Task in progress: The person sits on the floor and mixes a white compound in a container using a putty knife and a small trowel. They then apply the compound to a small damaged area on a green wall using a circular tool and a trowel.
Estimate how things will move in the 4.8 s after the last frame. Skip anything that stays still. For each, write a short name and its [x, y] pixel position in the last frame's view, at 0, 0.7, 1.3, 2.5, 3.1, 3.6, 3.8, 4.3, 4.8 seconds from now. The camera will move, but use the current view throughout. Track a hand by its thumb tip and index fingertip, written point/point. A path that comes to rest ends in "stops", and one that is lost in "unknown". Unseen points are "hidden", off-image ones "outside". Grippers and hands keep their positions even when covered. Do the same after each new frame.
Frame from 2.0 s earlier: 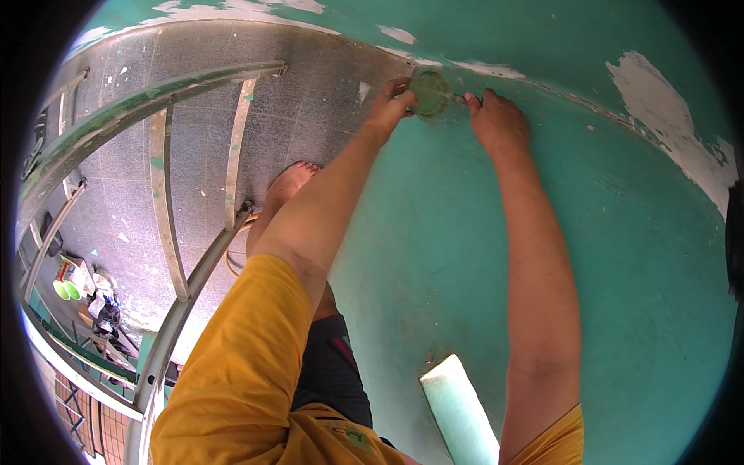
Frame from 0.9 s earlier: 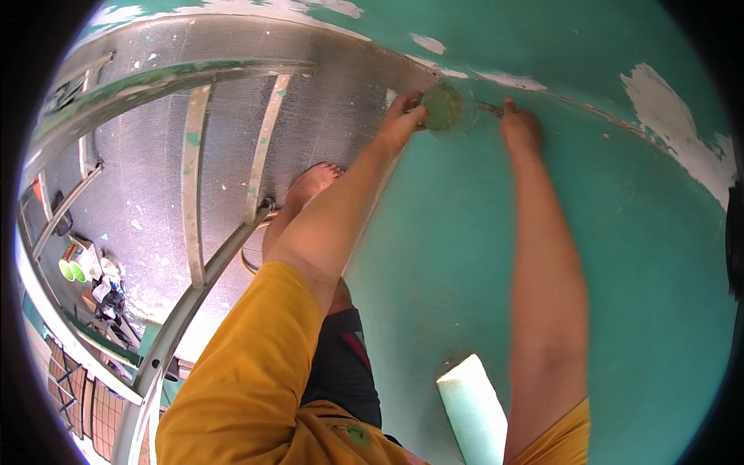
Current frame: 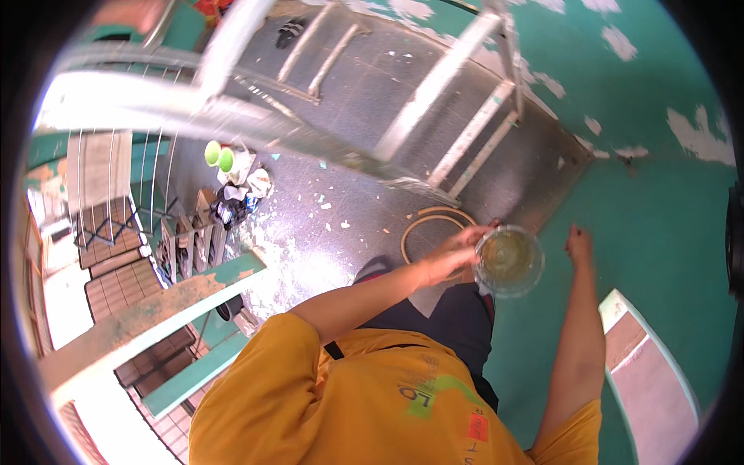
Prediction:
clear plastic bowl: [508, 259] [256, 278] [206, 261] [215, 227] [253, 227] [257, 227] [256, 228] [250, 230] [250, 230]
white rectangular tray: hidden [219, 179] [219, 179] [219, 179] [219, 179] [220, 178] [218, 180] [203, 194] [240, 219]
reddish sandpaper sheet: hidden hidden [221, 177] [221, 177] [221, 177] [213, 184] [209, 187] [200, 195] [241, 211]
left hand: [478, 256]/[489, 230] [251, 289]/[260, 268] [215, 278]/[219, 264] [222, 241]/[228, 235] [262, 240]/[264, 235] [265, 239]/[268, 235] [264, 239]/[268, 236] [257, 245]/[260, 243] [241, 230]/[244, 218]
right hand: [570, 224]/[568, 235] [391, 280]/[396, 268] [320, 231]/[325, 228] [236, 157]/[240, 153] [229, 178]/[228, 177] [228, 179]/[229, 178] [223, 178]/[223, 178] [206, 190]/[203, 192] [241, 205]/[241, 209]

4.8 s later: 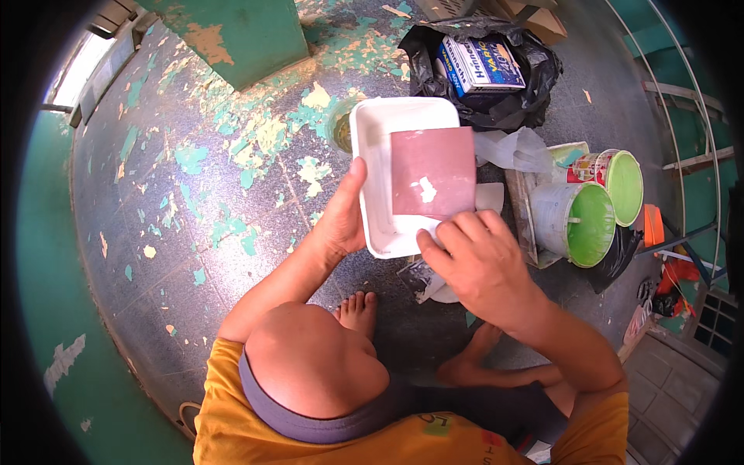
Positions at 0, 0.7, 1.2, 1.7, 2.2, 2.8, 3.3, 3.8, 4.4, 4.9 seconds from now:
white rectangular tray: [401, 174] [392, 181] [380, 206] [317, 217] [360, 230] [384, 231] [345, 224] [345, 218] stops
reddish sandpaper sheet: [432, 172] [520, 116] [583, 113] hidden hidden hidden [536, 130] hidden hidden hidden
translucent plastic bag of white powder: [513, 150] [513, 150] [513, 150] [513, 150] [513, 150] [513, 150] [513, 150] [513, 150] [513, 150] [504, 136]
plaster-covered flat metal trowel: [423, 278] [423, 278] [423, 278] [423, 278] [423, 278] [423, 278] [423, 278] [423, 278] [440, 269] [442, 281]
left hand: [346, 154]/[403, 153] [337, 165]/[389, 166] [329, 194]/[363, 193] [318, 260]/[308, 198] [339, 217]/[349, 211] [353, 226]/[357, 223] [326, 216]/[317, 202] [358, 237]/[354, 219] [403, 257]/[401, 245] [400, 250]/[400, 241]
right hand: [442, 264]/[434, 239] [546, 138]/[553, 134] [604, 118]/[622, 125] [562, 109]/[577, 98] [408, 217]/[429, 183] [409, 218]/[421, 199] [503, 228]/[507, 227] [465, 279]/[458, 256] [464, 265]/[465, 250] [518, 142]/[527, 136]

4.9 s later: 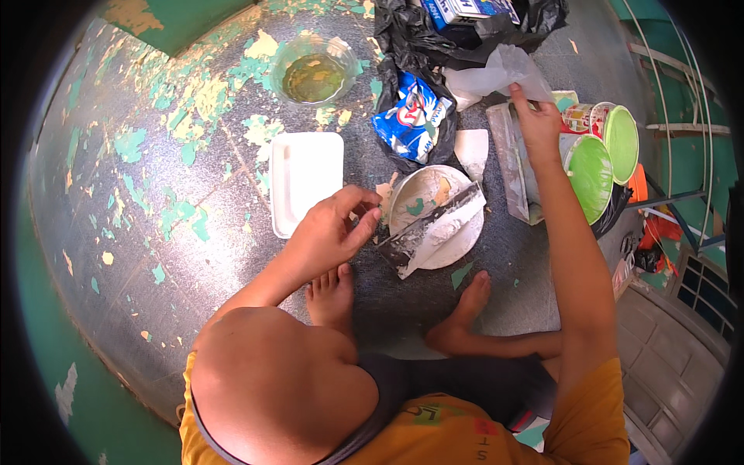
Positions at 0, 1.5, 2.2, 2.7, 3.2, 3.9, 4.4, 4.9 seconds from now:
translucent plastic bag of white powder: [498, 77] [339, 237] [342, 268] [343, 267] [342, 266] [343, 266] stops
left hand: [376, 215]/[374, 203] [367, 289]/[363, 243] [355, 303]/[360, 274] [349, 285]/[357, 270] [354, 284]/[366, 273] [354, 280]/[367, 270] [357, 282]/[367, 266] [351, 279]/[363, 269]
right hand: [510, 85]/[518, 80] [347, 185]/[347, 173] [339, 181]/[347, 177] [345, 183]/[351, 182] [348, 185]/[354, 188] [352, 190]/[360, 192] [344, 203]/[357, 197] [342, 216]/[346, 197]

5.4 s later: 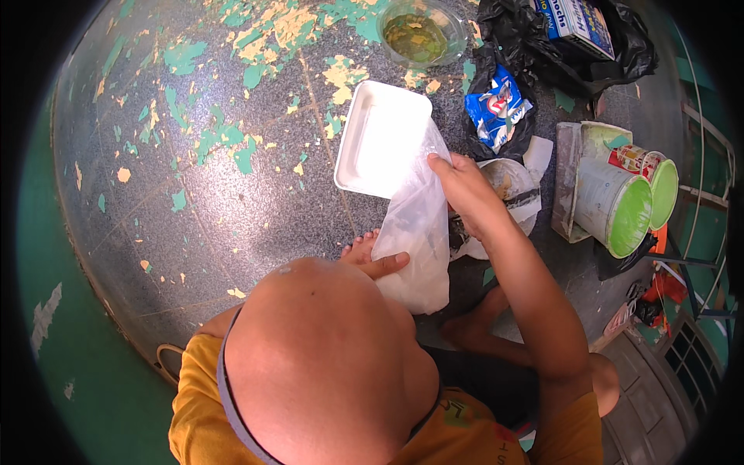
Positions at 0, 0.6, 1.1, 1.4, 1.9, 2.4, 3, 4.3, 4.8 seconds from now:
translucent plastic bag of white powder: [416, 230] [416, 235] [417, 236] [420, 238] [423, 235] [427, 232] [427, 213] [423, 227] [426, 220]
left hand: [408, 256]/[421, 246] [410, 265]/[421, 249] [411, 270]/[424, 249] [410, 271]/[425, 249] [408, 281]/[423, 258] [424, 279]/[408, 255] [413, 268]/[422, 252] [416, 255]/[425, 241] [410, 262]/[418, 245]
right hand: [428, 157]/[418, 164] [432, 154]/[427, 174] [428, 150]/[428, 176] [427, 153]/[431, 179] [428, 152]/[433, 179] [435, 157]/[441, 182] [458, 182]/[450, 184] [431, 145]/[438, 151] [445, 168]/[439, 165]

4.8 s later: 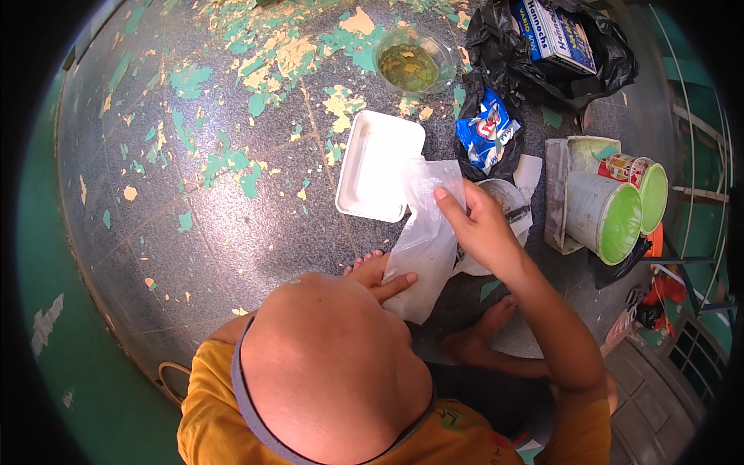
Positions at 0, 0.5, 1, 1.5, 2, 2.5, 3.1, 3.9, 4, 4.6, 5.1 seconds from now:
clear plastic bowl: [413, 63] [413, 63] [413, 63] [413, 63] [410, 64] [406, 59] [390, 91] [382, 118] stops
translucent plastic bag of white powder: [423, 241] [493, 207] [598, 141] [580, 131] [596, 117] [585, 124] stops
left hand: [409, 281]/[416, 265] [439, 255]/[449, 208] [459, 148]/[463, 100] [377, 62]/[357, 79] [374, 61]/[364, 74] [370, 58]/[357, 69] [346, 91]/[327, 104] [338, 127]/[329, 129] stops
right hand: [439, 191]/[433, 188] [533, 225]/[529, 209] [641, 170]/[631, 160] [617, 151]/[617, 148] [640, 133]/[633, 133] [630, 152]/[640, 147] [434, 117]/[440, 108] [415, 145]/[410, 132] stops

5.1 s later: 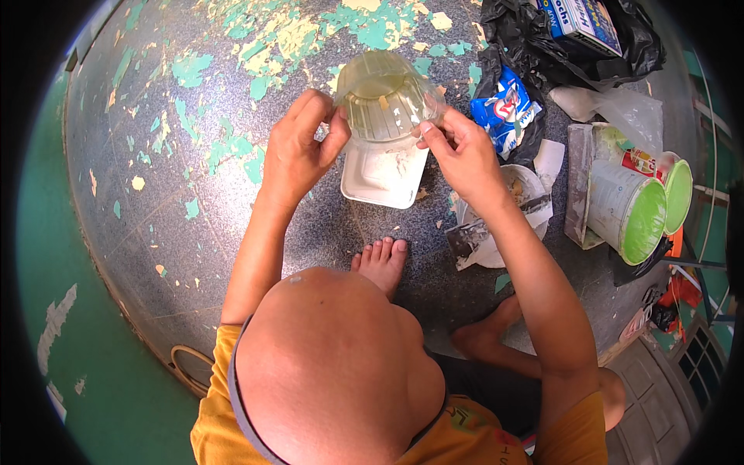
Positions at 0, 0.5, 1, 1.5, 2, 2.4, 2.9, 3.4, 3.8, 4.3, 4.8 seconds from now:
clear plastic bowl: [386, 100] [379, 99] [355, 52] [341, 42] [352, 39] stops
putty knife with green handle: [549, 162] [549, 162] [549, 162] [540, 171] [558, 190] [582, 208] [520, 229] [513, 258] [543, 222] [505, 234] [516, 235]
plaster-covered flat metal trowel: [485, 234] [485, 234] [485, 234] [485, 234] [485, 234] [489, 226] [476, 232] [485, 219] [489, 223] [467, 239] [471, 236]
left hand: [342, 113]/[331, 111] [333, 107]/[321, 110] [307, 57]/[300, 72] [300, 48]/[301, 60] [285, 52]/[285, 67] [458, 232]/[438, 218] [464, 241]/[455, 254] [467, 238]/[451, 264] [469, 237]/[450, 265] stops
right hand: [423, 128]/[422, 109] [417, 125]/[414, 105] [574, 149]/[567, 153] [535, 222]/[545, 212] [560, 237]/[572, 229] [590, 266]/[596, 256] [534, 282]/[544, 248] [525, 308]/[537, 275] [556, 275]/[566, 238] [518, 285]/[523, 252] [521, 288]/[532, 253]

